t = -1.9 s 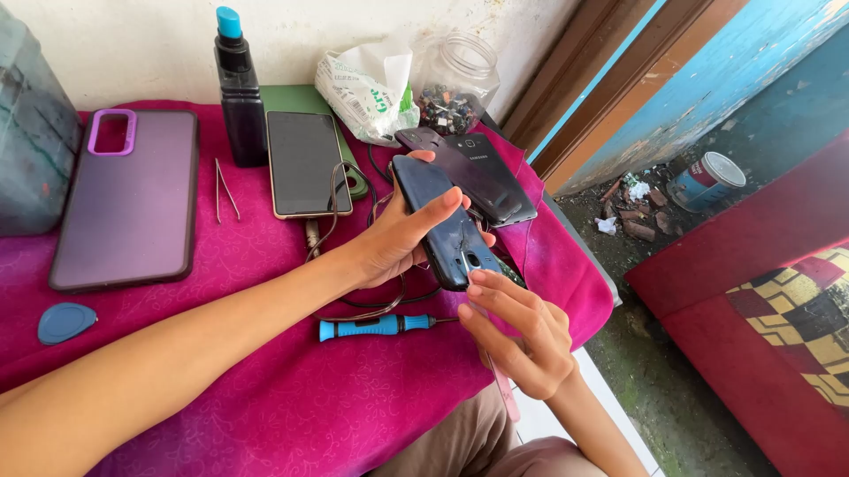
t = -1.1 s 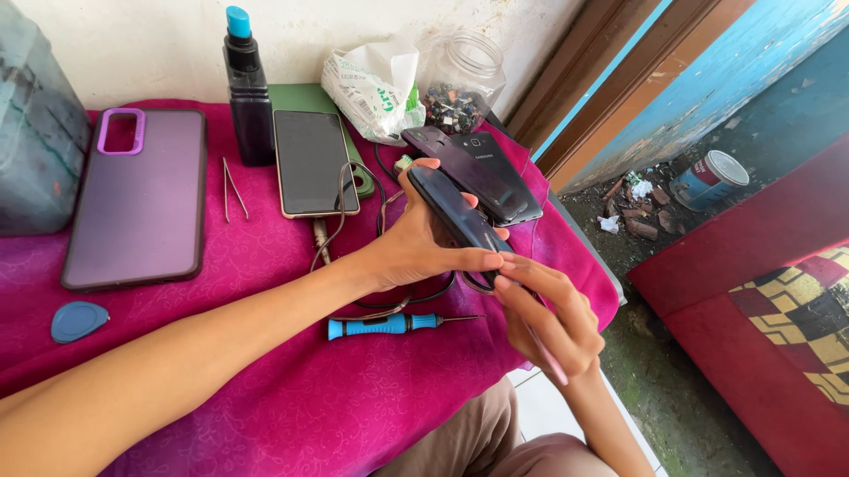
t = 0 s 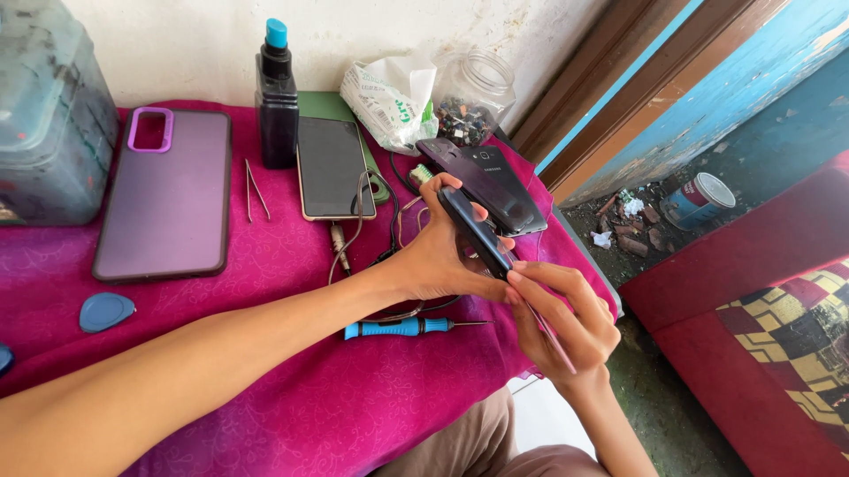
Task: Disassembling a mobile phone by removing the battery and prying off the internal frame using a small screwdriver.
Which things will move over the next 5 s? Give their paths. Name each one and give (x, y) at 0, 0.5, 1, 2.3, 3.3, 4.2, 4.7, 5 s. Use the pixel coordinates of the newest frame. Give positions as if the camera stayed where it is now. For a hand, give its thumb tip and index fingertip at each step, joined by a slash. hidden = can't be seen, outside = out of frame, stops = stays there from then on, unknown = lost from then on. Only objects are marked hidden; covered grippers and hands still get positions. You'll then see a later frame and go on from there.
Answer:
Samsung phone body with battery: (471, 235) (458, 216) hidden (447, 227) (502, 216) (451, 165) (419, 195) (417, 206)
cracked blue phone back cover with black inside: (478, 232) (461, 211) hidden (464, 217) (543, 215) (518, 209) (536, 187) (523, 195)
pink pry tool: (549, 337) (463, 269) hidden (494, 144) (576, 230) (550, 207) (593, 201) (552, 229)
left hand: (516, 292)/(466, 191) (495, 265)/(461, 189) (504, 268)/(464, 176) (432, 137)/(521, 212) (490, 217)/(516, 197) (464, 152)/(483, 166) (406, 143)/(450, 186) (389, 155)/(454, 194)
right hand: (509, 284)/(508, 288) (470, 247)/(469, 245) (414, 173)/(420, 169) (480, 181)/(478, 181) (556, 221)/(553, 240) (522, 216)/(522, 234) (547, 203)/(557, 225) (527, 215)/(541, 221)

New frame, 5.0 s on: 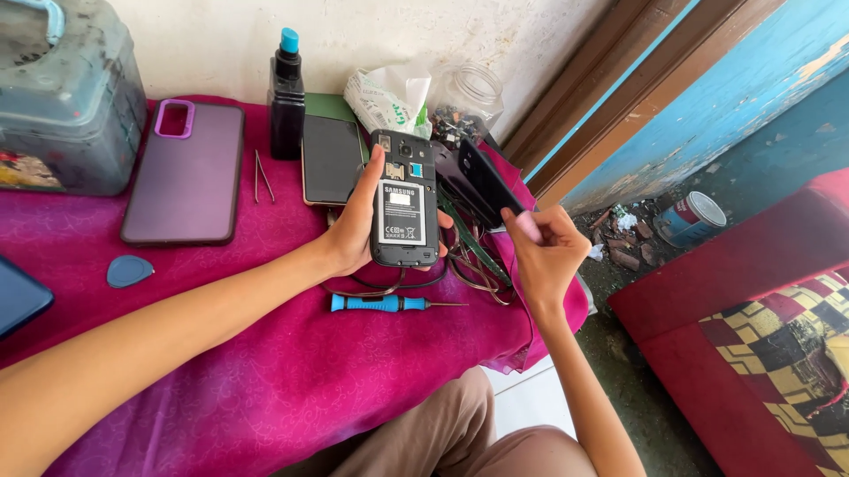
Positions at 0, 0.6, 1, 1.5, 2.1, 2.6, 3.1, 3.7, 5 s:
Samsung phone body with battery: (403, 197) (394, 191) (392, 190) (392, 190) (392, 189) (396, 195) (396, 190) (394, 190) (382, 149)
cracked blue phone back cover with black inside: (492, 188) (466, 186) (466, 186) (466, 186) (466, 186) (466, 186) (466, 186) (466, 186) (389, 275)
pink pry tool: (528, 227) (511, 206) (538, 202) (501, 212) (476, 207) hidden hidden (408, 244) (408, 244)
small blue screwdriver: (382, 303) (382, 303) (382, 303) (382, 303) (382, 303) (382, 303) (382, 303) (426, 286) (472, 385)
left hand: (379, 150)/(438, 189) (359, 141)/(432, 192) (360, 137)/(427, 191) (359, 139)/(429, 189) (360, 139)/(431, 186) (365, 144)/(434, 192) (402, 163)/(435, 196) (388, 151)/(431, 201) (363, 98)/(419, 145)
right hand: (506, 213)/(518, 219) (491, 224)/(501, 206) (512, 213)/(519, 199) (472, 223)/(484, 214) (499, 229)/(485, 199) (427, 248)/(422, 238) (421, 304)/(417, 283) (469, 279)/(452, 263) (470, 304)/(452, 303)

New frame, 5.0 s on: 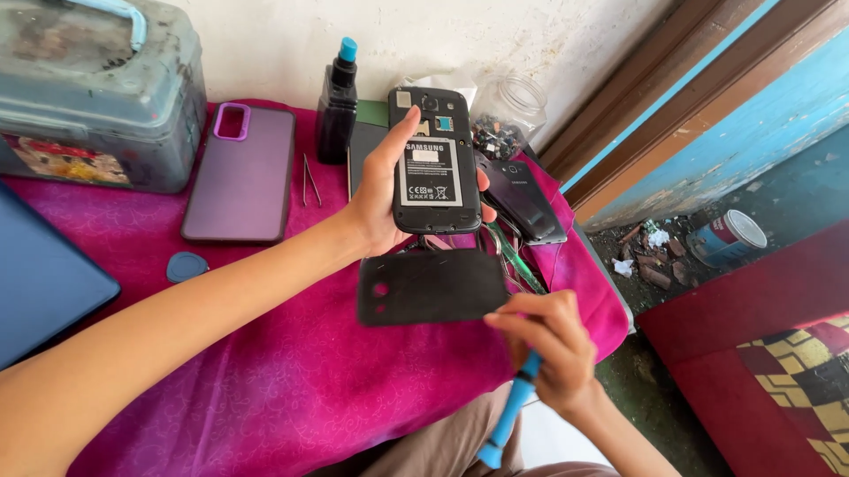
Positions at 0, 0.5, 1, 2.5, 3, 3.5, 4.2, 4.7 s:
Samsung phone body with battery: (434, 160) (432, 191) (432, 198) (424, 189) (422, 187) (422, 185) (424, 186) (415, 177)
cracked blue phone back cover with black inside: (432, 286) (389, 315) (389, 315) (389, 315) (387, 338) (382, 341) (378, 317) (375, 320)
small blue screwdriver: (513, 404) (514, 372) (573, 233) (487, 302) (445, 304) (458, 324) (453, 360) (461, 329)
tangled bunch of cables: (486, 246) (486, 246) (486, 246) (486, 246) (486, 246) (486, 246) (486, 246) (465, 247)
left hand: (419, 110)/(470, 158) (430, 150)/(468, 206) (465, 229)/(463, 208) (457, 213)/(461, 193) (458, 210)/(460, 186) (459, 207)/(459, 184) (454, 212)/(463, 192) (449, 201)/(457, 176)
right hand: (513, 320)/(494, 318) (457, 354)/(467, 309) (551, 243)/(524, 234) (467, 315)/(473, 284) (461, 289)/(439, 279) (466, 327)/(432, 289) (444, 319)/(449, 324) (440, 299)/(443, 293)

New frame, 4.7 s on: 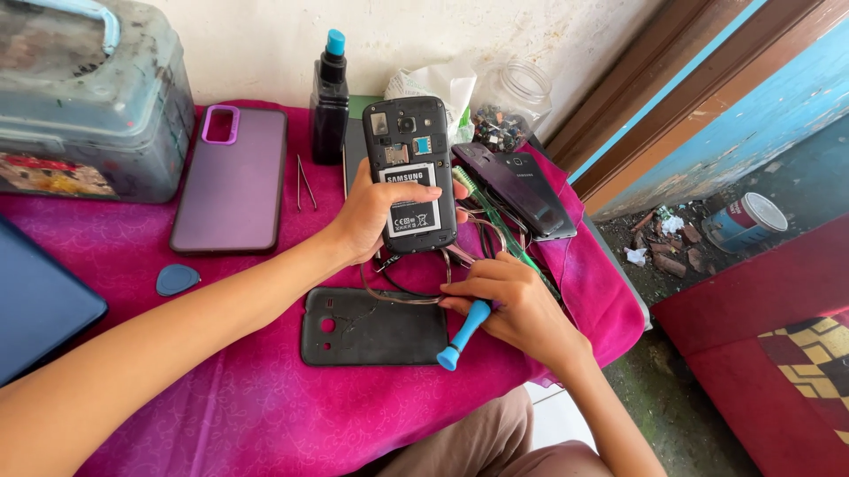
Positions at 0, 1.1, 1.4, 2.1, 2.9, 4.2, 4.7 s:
Samsung phone body with battery: (411, 175) (413, 177) (413, 176) (422, 185) (430, 199) stops
small blue screwdriver: (466, 333) (457, 295) (451, 294) (433, 278) (450, 282) (439, 278) (452, 280)
tangled bunch of cables: (464, 252) (470, 229) (468, 228) (487, 222) stops
left hand: (448, 199)/(457, 172) (455, 195)/(452, 167) (456, 193)/(451, 166) (463, 202)/(464, 180) (466, 222)/(464, 196) (471, 222)/(466, 196) (471, 228)/(467, 204)
right hand: (443, 301)/(446, 294) (429, 289)/(436, 278) (424, 288)/(434, 272) (430, 268)/(465, 267) (456, 267)/(458, 262) (448, 256)/(467, 268) (457, 266)/(470, 256)

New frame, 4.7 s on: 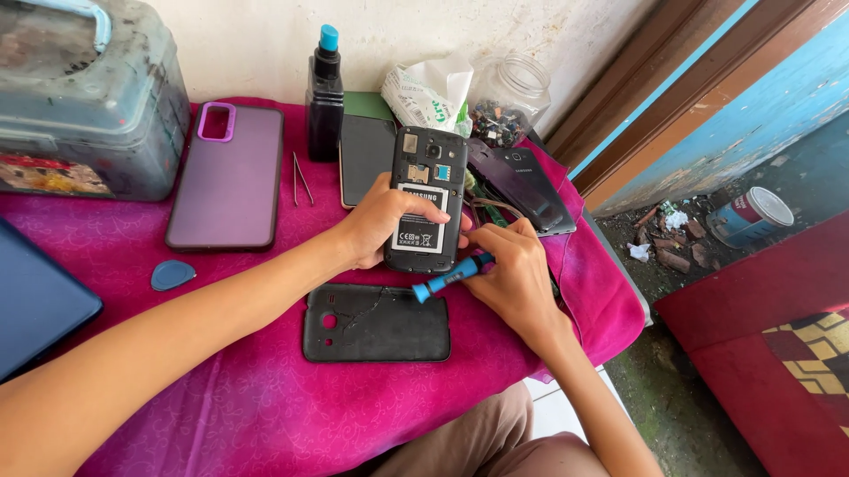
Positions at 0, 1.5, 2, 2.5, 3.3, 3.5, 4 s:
small blue screwdriver: (451, 277) (537, 325) (534, 324) (527, 319) (523, 318) stops
tangled bunch of cables: (488, 215) (499, 236) stops
left hand: (468, 224)/(465, 200) (476, 246)/(474, 213) (471, 243)/(472, 215) (466, 240)/(469, 215) (455, 231)/(468, 213) stops
right hand: (456, 263)/(469, 253) (490, 301)/(515, 307) (488, 299)/(510, 304) (477, 298)/(489, 302) (503, 319)/(515, 324) (506, 320)/(506, 298) (497, 330)/(508, 312)

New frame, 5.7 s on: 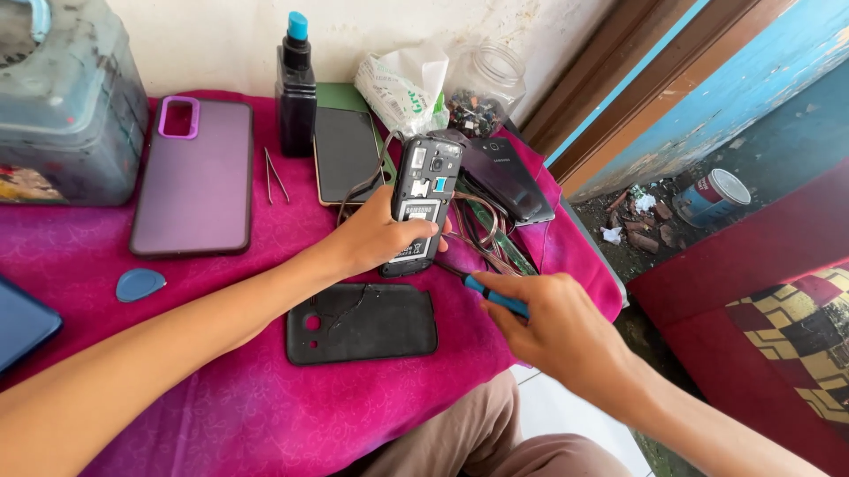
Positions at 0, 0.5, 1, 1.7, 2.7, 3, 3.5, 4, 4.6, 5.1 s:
small blue screwdriver: (500, 297) (482, 287) (475, 286) stops
right hand: (488, 307)/(472, 279) (479, 294)/(513, 309) (474, 289)/(504, 311) (481, 298)/(466, 258) (469, 293)/(461, 233) (472, 283)/(475, 239) (466, 289)/(469, 238) (464, 287)/(464, 238) (466, 293)/(461, 229) (447, 297)/(472, 222)

